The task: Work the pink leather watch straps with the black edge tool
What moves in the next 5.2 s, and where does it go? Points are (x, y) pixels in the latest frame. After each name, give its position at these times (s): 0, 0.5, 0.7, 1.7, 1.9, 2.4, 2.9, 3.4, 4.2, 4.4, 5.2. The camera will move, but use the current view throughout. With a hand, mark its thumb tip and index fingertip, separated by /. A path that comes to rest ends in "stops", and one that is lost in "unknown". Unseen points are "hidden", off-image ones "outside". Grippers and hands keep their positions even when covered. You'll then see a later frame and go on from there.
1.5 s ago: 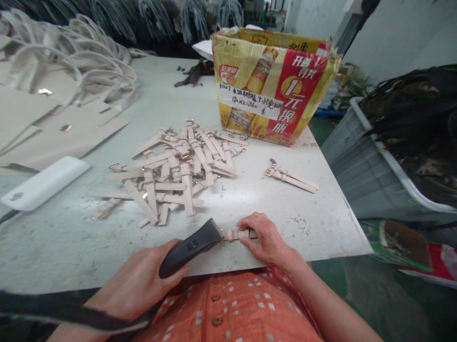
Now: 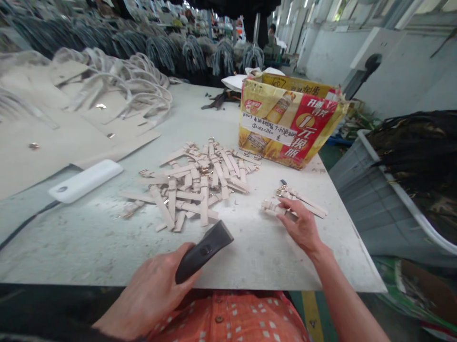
black electric edge trimmer: (205, 250) (187, 262) (184, 267) (197, 264) (198, 264) (203, 271) (216, 258) (197, 266) (197, 272) (198, 269) (202, 270)
pink leather buckle strap: (281, 212) (298, 198) stops
pink leather buckle strap: hidden hidden hidden (246, 230) (245, 231) (250, 251) (252, 255) (248, 255) (248, 265) stops
left hand: (196, 266)/(197, 259) (176, 282)/(184, 273) (175, 284)/(182, 276) (187, 282)/(193, 269) (187, 280)/(194, 269) (191, 288)/(197, 280) (202, 275)/(205, 271) (188, 284)/(192, 274) (188, 292)/(191, 286) stops
right hand: (279, 214)/(275, 201) (220, 211)/(222, 202) (204, 218)/(206, 210) (264, 228)/(259, 222) (241, 237)/(237, 228) (241, 254)/(237, 250) (242, 256)/(237, 255) (243, 255)/(239, 258) (236, 264)/(235, 273) (238, 264)/(235, 273) (249, 271)/(234, 267)

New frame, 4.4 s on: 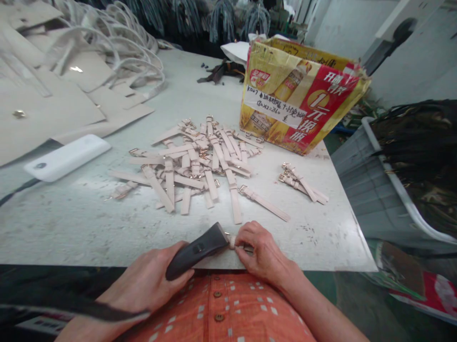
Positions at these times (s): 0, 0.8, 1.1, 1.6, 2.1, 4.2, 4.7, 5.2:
black electric edge trimmer: (198, 250) (202, 251) (200, 250) (198, 252) (204, 248) (202, 243) (208, 233) (204, 241)
left hand: (188, 268)/(190, 267) (190, 270)/(193, 268) (190, 271)/(190, 271) (188, 272)/(185, 273) (191, 266)/(189, 268) (191, 259)/(190, 259) (201, 247)/(198, 247) (192, 256)/(191, 256)
right hand: (239, 246)/(236, 254) (249, 252)/(234, 249) (238, 243)/(236, 248) (240, 237)/(238, 246) (242, 234)/(237, 243) (239, 225)/(239, 232) (244, 228)/(237, 229) (247, 235)/(235, 230)

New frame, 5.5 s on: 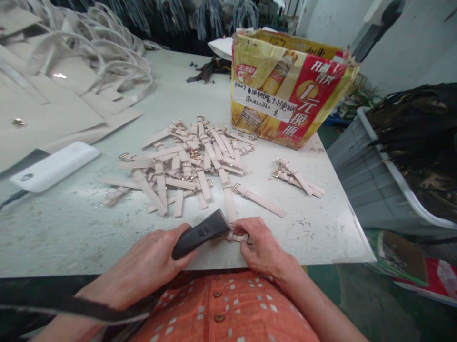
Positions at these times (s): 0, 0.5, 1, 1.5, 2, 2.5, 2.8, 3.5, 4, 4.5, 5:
black electric edge trimmer: (201, 234) (208, 256) (222, 252) (221, 250) (204, 237) (208, 254) (194, 251) (208, 242) (217, 239) (221, 234) (206, 240)
left hand: (191, 249)/(189, 251) (187, 275)/(196, 260) (198, 274)/(206, 255) (199, 270)/(206, 257) (191, 253)/(192, 249) (193, 271)/(198, 262) (181, 267)/(185, 265) (186, 258)/(195, 244) (196, 248)/(201, 241) (206, 244)/(204, 246) (187, 253)/(191, 246)
right hand: (245, 244)/(231, 234) (242, 242)/(229, 227) (247, 238)/(232, 213) (247, 237)/(231, 214) (249, 235)/(232, 211) (246, 236)/(231, 215) (240, 238)/(234, 232) (242, 245)/(233, 216) (246, 243)/(234, 221) (251, 242)/(238, 213) (250, 243)/(239, 213)

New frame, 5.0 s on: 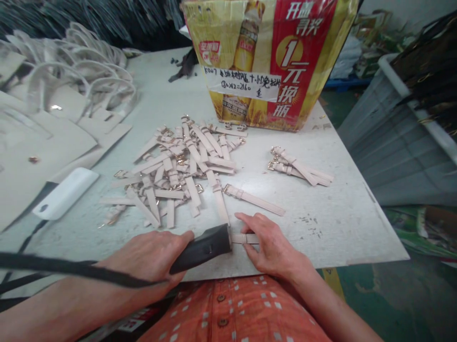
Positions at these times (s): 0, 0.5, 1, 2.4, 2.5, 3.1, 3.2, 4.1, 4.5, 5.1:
black electric edge trimmer: (201, 249) (215, 244) (186, 234) (172, 273) (171, 276) (169, 271) (172, 271) (176, 259) (180, 258) (187, 257)
pink leather buckle strap: (245, 238) (247, 238) (242, 237) (194, 238) (193, 241) (207, 251) (208, 250) (271, 184) (293, 166) (297, 169)
pink leather buckle strap: (254, 199) (254, 199) (254, 199) (254, 199) (254, 199) (254, 199) (254, 199) (254, 199) (254, 199) (236, 204)
left hand: (179, 267)/(188, 256) (194, 260)/(200, 255) (179, 253)/(177, 255) (162, 292)/(175, 271) (162, 294)/(173, 273) (166, 292)/(176, 265) (167, 292)/(177, 266) (171, 274)/(172, 257) unknown
right hand: (248, 247)/(232, 217) (249, 246)/(234, 214) (250, 244)/(234, 221) (177, 245)/(196, 233) (175, 248)/(195, 235) (188, 239)/(205, 240) (191, 234)/(209, 237) (248, 181)/(264, 190) (279, 162)/(279, 167) (231, 207)/(226, 202)

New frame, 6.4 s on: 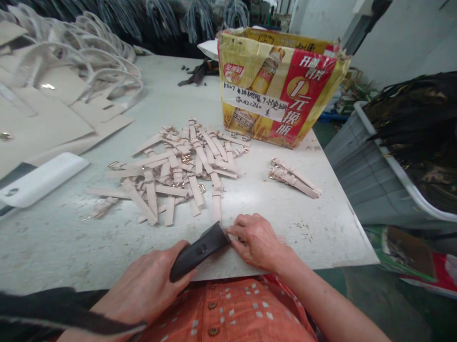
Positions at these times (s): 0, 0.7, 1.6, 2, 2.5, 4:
black electric edge trimmer: (200, 250) (200, 250) (218, 250) (213, 238) (220, 247) (188, 258)
pink leather buckle strap: (246, 239) (245, 240) (259, 238) (258, 239) (260, 238) (250, 244)
left hand: (189, 264)/(187, 267) (189, 265)/(188, 267) (199, 266)/(200, 265) (201, 253)/(197, 254) (205, 264)/(203, 265) (177, 277)/(179, 270)
right hand: (231, 239)/(231, 242) (240, 244)/(229, 238) (249, 248)/(240, 221) (251, 246)/(239, 218) (250, 245)/(239, 221) (243, 241)/(239, 250)

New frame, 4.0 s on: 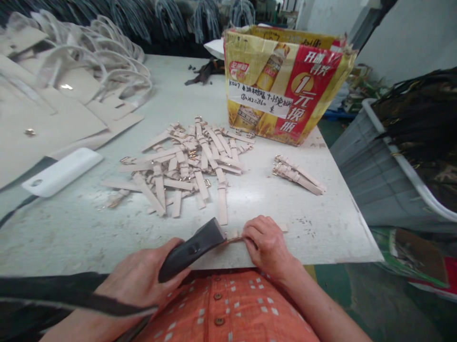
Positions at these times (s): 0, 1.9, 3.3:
black electric edge trimmer: (193, 249) (214, 248) (210, 244)
left hand: (182, 265)/(184, 260) (205, 273)/(202, 261) (196, 259)/(197, 260)
right hand: (245, 234)/(242, 242) (238, 230)/(244, 239) (249, 240)/(242, 228)

